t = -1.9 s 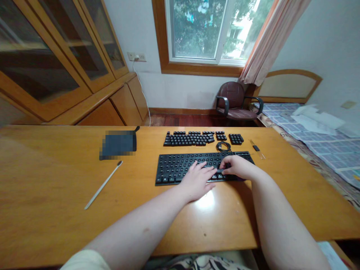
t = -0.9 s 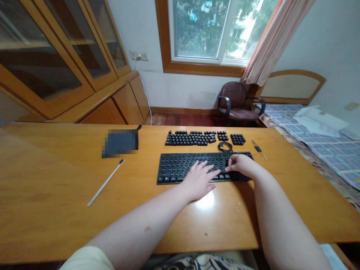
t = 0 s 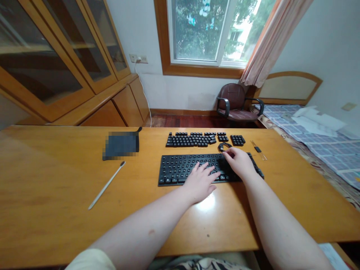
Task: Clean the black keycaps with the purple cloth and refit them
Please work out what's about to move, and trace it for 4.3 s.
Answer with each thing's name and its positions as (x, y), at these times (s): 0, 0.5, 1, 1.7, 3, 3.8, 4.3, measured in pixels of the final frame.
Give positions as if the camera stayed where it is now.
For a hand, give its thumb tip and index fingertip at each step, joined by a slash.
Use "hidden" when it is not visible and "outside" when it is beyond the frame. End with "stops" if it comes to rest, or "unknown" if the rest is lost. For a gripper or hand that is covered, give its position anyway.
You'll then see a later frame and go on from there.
wide black keycap: (222, 151) (212, 141) (212, 142) (212, 142) hidden hidden (212, 142)
small black keycap: hidden hidden hidden hidden (206, 147) (206, 148) (203, 157)
right hand: (224, 153)/(226, 156) (217, 137)/(214, 135) (215, 139)/(212, 136) (214, 139)/(212, 138) (207, 148)/(207, 146) (207, 147)/(207, 147) (206, 160)/(205, 157)

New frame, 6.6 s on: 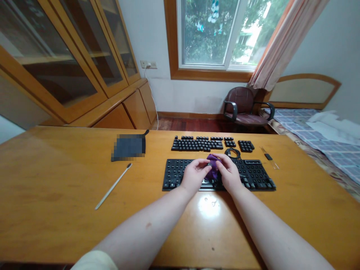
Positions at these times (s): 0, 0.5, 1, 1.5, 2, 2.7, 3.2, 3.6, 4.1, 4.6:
purple cloth: (213, 167) (214, 166) (214, 168) (209, 169) (210, 169) (208, 170) (209, 169) (210, 169) stops
right hand: (217, 162)/(214, 155) (219, 159)/(222, 164) (216, 162)/(212, 161) (209, 168)/(208, 162) (211, 165)/(209, 165) (209, 168)/(208, 162) (211, 166)/(208, 163) (212, 163)/(209, 162) (212, 163)/(208, 161) (210, 166)/(207, 161)

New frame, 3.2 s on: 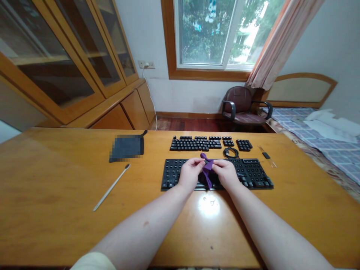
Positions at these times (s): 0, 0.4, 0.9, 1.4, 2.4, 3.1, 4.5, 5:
purple cloth: (208, 168) (208, 169) (208, 170) (206, 170) (208, 169) (207, 173) (218, 168) (215, 167)
left hand: (206, 162)/(204, 161) (206, 162)/(204, 158) (207, 164)/(205, 157) (206, 163)/(205, 159) (207, 166)/(207, 161) (202, 171)/(208, 164) (206, 167)/(202, 160) (205, 169)/(205, 162)
right hand: (209, 165)/(206, 162) (210, 162)/(207, 161) (210, 162)/(206, 161) (208, 165)/(205, 160) (210, 162)/(207, 161) (205, 168)/(206, 166) (222, 162)/(219, 159) (208, 167)/(208, 163)

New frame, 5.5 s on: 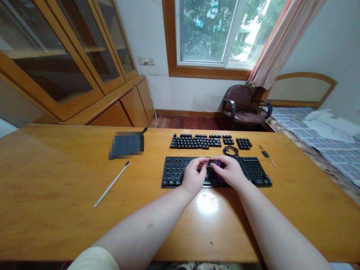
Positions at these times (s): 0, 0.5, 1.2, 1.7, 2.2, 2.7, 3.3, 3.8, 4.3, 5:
purple cloth: (217, 165) (227, 170) (225, 172) hidden hidden hidden hidden hidden hidden (205, 155)
small black keycap: (209, 164) (216, 174) (217, 176) (217, 176) (219, 177) hidden hidden hidden hidden hidden
small black keycap: hidden hidden hidden hidden hidden (207, 149) (208, 150) (208, 153) (202, 159) (197, 156)
left hand: (205, 166)/(208, 160) (205, 166)/(209, 164) (206, 167)/(210, 164) (209, 171)/(215, 171) (209, 171)/(215, 171) (209, 171)/(215, 171) (210, 172)/(216, 172) (209, 171)/(215, 171) (205, 164)/(204, 154) (200, 159)/(198, 153)
right hand: (213, 165)/(210, 161) (222, 174)/(218, 172) (221, 178)/(219, 176) (220, 178)/(218, 177) (220, 163)/(222, 167) (213, 154)/(212, 149) (210, 150)/(210, 148) (209, 152)/(210, 153) (203, 155)/(204, 156) (210, 149)/(205, 147)

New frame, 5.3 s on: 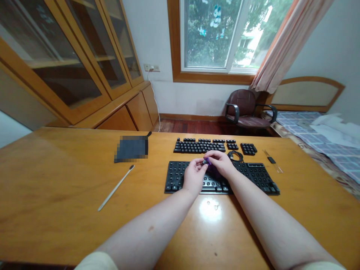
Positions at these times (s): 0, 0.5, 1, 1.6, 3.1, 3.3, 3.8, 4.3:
right hand: (208, 158)/(206, 158) (205, 164)/(202, 159) (204, 165)/(202, 160) (204, 164)/(203, 161) (205, 160)/(203, 160) stops

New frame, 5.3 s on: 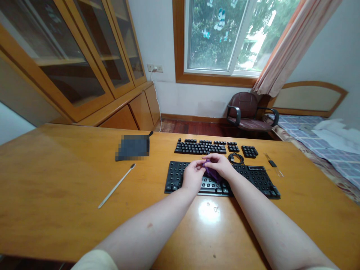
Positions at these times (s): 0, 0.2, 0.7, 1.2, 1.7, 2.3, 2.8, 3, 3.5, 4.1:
purple cloth: (211, 171) (211, 172) (212, 170) (213, 170) (213, 171) (215, 171) (220, 169) (238, 170) (236, 198) (243, 206)
small black keycap: hidden hidden hidden (206, 162) (206, 162) (203, 161) (212, 154) (230, 149) (215, 179) (217, 183)
left hand: (206, 168)/(205, 162) (206, 169)/(206, 163) (206, 166)/(205, 160) (207, 167)/(205, 162) (207, 166)/(204, 161) (202, 164)/(200, 161) (202, 164)/(204, 162) (202, 164)/(205, 163) (208, 168)/(210, 166) (210, 170)/(213, 170)
right hand: (205, 165)/(202, 159) (204, 167)/(202, 159) (207, 159)/(207, 158) (209, 159)/(209, 159) (208, 163)/(208, 162) (205, 164)/(204, 160) (213, 156)/(213, 152) (227, 155)/(228, 151) (220, 182)/(216, 175) (221, 183)/(219, 180)

